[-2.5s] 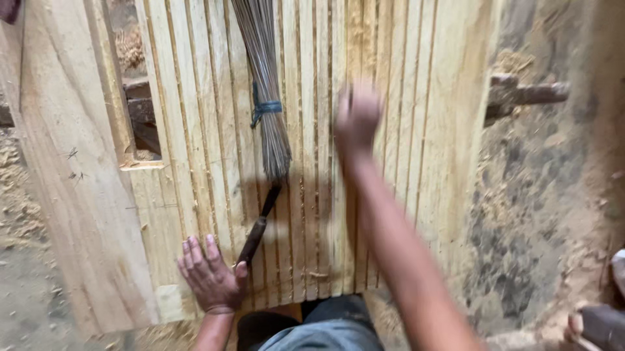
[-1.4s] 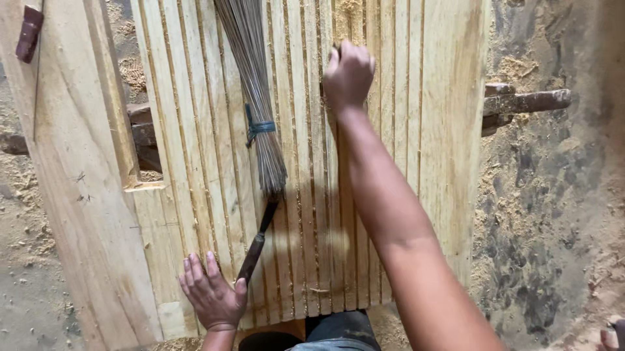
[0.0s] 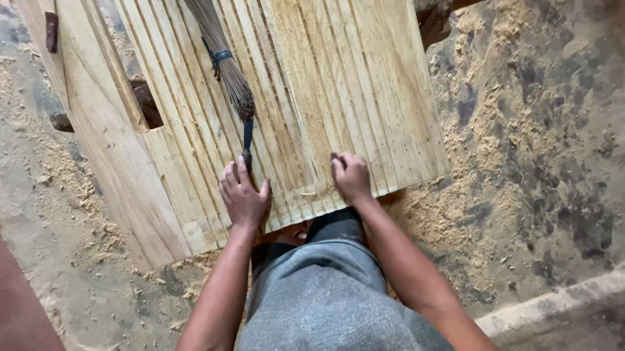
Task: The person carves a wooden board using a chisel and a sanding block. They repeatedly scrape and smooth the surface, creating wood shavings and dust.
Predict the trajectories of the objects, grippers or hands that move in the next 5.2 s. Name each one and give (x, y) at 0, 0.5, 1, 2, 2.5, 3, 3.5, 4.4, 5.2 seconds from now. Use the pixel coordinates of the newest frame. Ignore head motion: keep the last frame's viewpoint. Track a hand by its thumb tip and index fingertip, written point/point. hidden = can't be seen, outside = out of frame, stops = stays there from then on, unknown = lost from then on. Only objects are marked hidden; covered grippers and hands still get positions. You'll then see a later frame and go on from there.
chisel with dark wooden handle: (247, 154) (243, 145) (318, 233) (356, 156) (348, 165) (352, 166) (355, 169) (365, 186) (417, 201)
folded maroon sandpaper block: (337, 158) (343, 197) (365, 176) stops
left hand: (269, 179)/(239, 157) (249, 175)/(229, 156) (320, 251)/(314, 235) (312, 202)/(288, 182) (311, 201)/(290, 182) (311, 199)/(289, 183) (312, 198)/(289, 184) (309, 197)/(288, 183) (360, 217)/(345, 186)
right hand: (336, 160)/(338, 159) (341, 195)/(345, 195) (338, 227)/(333, 211) (375, 154)/(349, 165) (365, 160)/(347, 176) (372, 164)/(354, 179) (374, 168)/(354, 183) (377, 191)/(357, 203) (415, 208)/(401, 207)

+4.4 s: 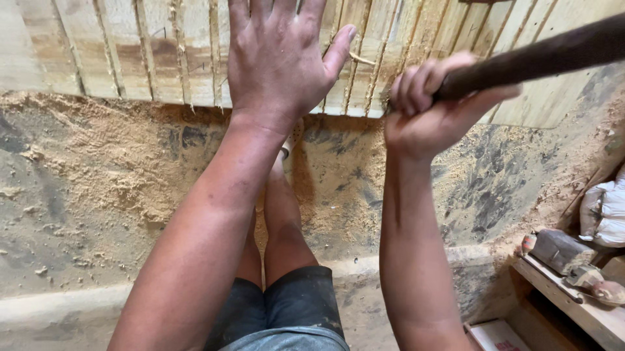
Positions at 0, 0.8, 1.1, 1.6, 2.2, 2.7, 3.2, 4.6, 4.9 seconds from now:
chisel with dark wooden handle: (488, 74) (535, 154) (553, 125) (397, 233) (347, 207) (350, 199) (353, 195) (357, 201) (358, 198)
left hand: (349, 27)/outside (420, 125)/(436, 51) (384, 169)/(379, 147) (400, 199)/(410, 203) (360, 182)/(371, 189) (360, 178)/(370, 191) (364, 172)/(372, 188) (370, 174)/(378, 193) (371, 171)/(380, 192)
right hand: (511, 99)/(437, 99) (532, 165)/(491, 146) (573, 158)/(531, 125) (384, 251)/(398, 237) (342, 221)/(332, 204) (346, 218)/(341, 201) (348, 216)/(348, 198) (352, 224)/(344, 210) (353, 221)/(342, 213)

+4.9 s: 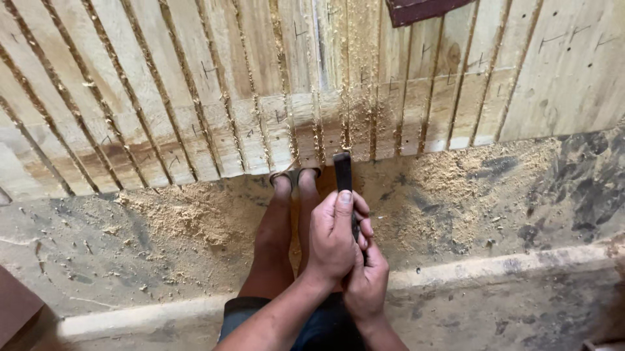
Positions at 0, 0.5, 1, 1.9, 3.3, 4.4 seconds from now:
chisel with dark wooden handle: (351, 216) (355, 208) (355, 196) (357, 180) (370, 218) (368, 215)
left hand: (346, 188)/(366, 208) (348, 184)/(368, 204) (348, 182)/(370, 200) (348, 174)/(371, 196) (366, 209)/(383, 219) (363, 201)/(381, 215)
right hand: (356, 241)/(347, 231) (359, 236)/(351, 225) (358, 226)/(348, 214) (361, 206)/(353, 188) (369, 244)/(365, 228) (366, 237)/(368, 223)

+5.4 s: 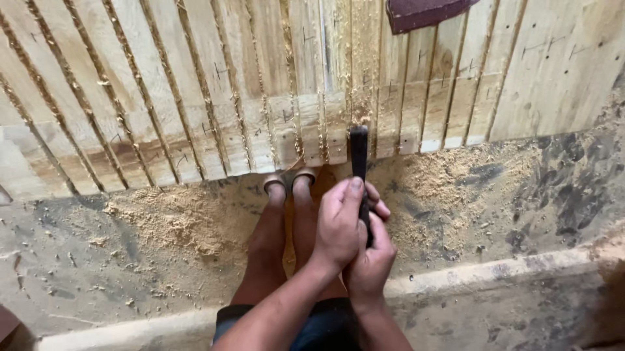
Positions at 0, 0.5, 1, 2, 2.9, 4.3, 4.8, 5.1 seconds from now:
chisel with dark wooden handle: (361, 192) (357, 193) (356, 190) (357, 183) outside outside stops
folded maroon sandpaper block: (430, 11) (430, 11) (430, 11) (430, 11) (430, 11) (413, 156) (375, 168) (389, 173)
right hand: (358, 224)/(357, 213) (358, 220)/(357, 207) (356, 215)/(357, 200) (355, 206)/(357, 190) (479, 2)/outside (410, 162)/(411, 149) (387, 153)/(369, 137) (374, 153)/(378, 141)

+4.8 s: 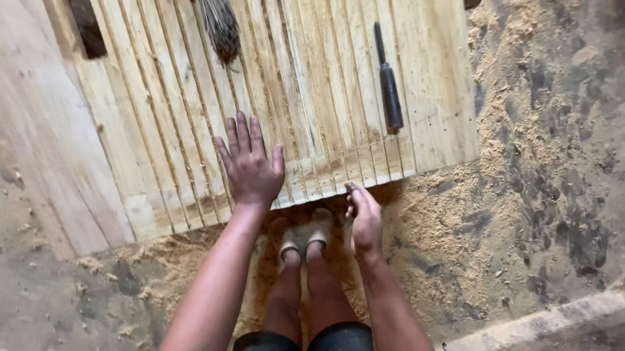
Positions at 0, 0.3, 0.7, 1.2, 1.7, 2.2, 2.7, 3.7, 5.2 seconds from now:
folded maroon sandpaper block: (352, 195) (358, 193) (350, 160) (341, 158) (328, 140) (326, 121) (323, 142) (312, 31) (315, 46)
left hand: (279, 146)/(251, 118) (281, 146)/(252, 117) (287, 134)/(260, 104) (286, 138)/(261, 109) (275, 126)/(240, 94) (275, 123)/(243, 91) stops
right hand: (360, 192)/(349, 185) (351, 190)/(354, 185) (348, 171)/(356, 168) (340, 160)/(344, 161) (332, 157)/(334, 158) (329, 132)/(327, 137) (324, 128)/(325, 131) (319, 42)/(315, 46) (320, 56)/(320, 64)

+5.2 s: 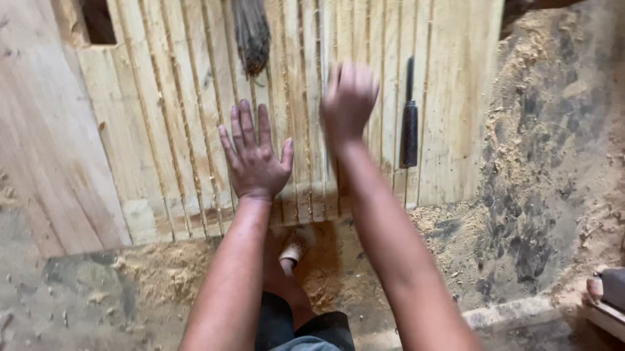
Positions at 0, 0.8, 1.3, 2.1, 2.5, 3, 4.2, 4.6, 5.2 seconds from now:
folded maroon sandpaper block: (338, 74) (339, 90) (343, 103) (343, 128) (348, 167) (353, 214) (351, 169) (345, 148) (348, 162)
left hand: (287, 142)/(258, 107) (285, 141)/(255, 106) (286, 140)/(256, 106) (291, 144)/(263, 109) (291, 139)/(261, 104) (292, 136)/(260, 104) (291, 131)/(260, 100) stops
right hand: (338, 78)/(336, 85) (336, 86)/(336, 97) (341, 95)/(335, 106) (342, 119)/(340, 127) (348, 174)/(347, 183) (350, 196)/(350, 203) (348, 171)/(346, 180) (347, 163)/(345, 169) (343, 155)/(341, 161)

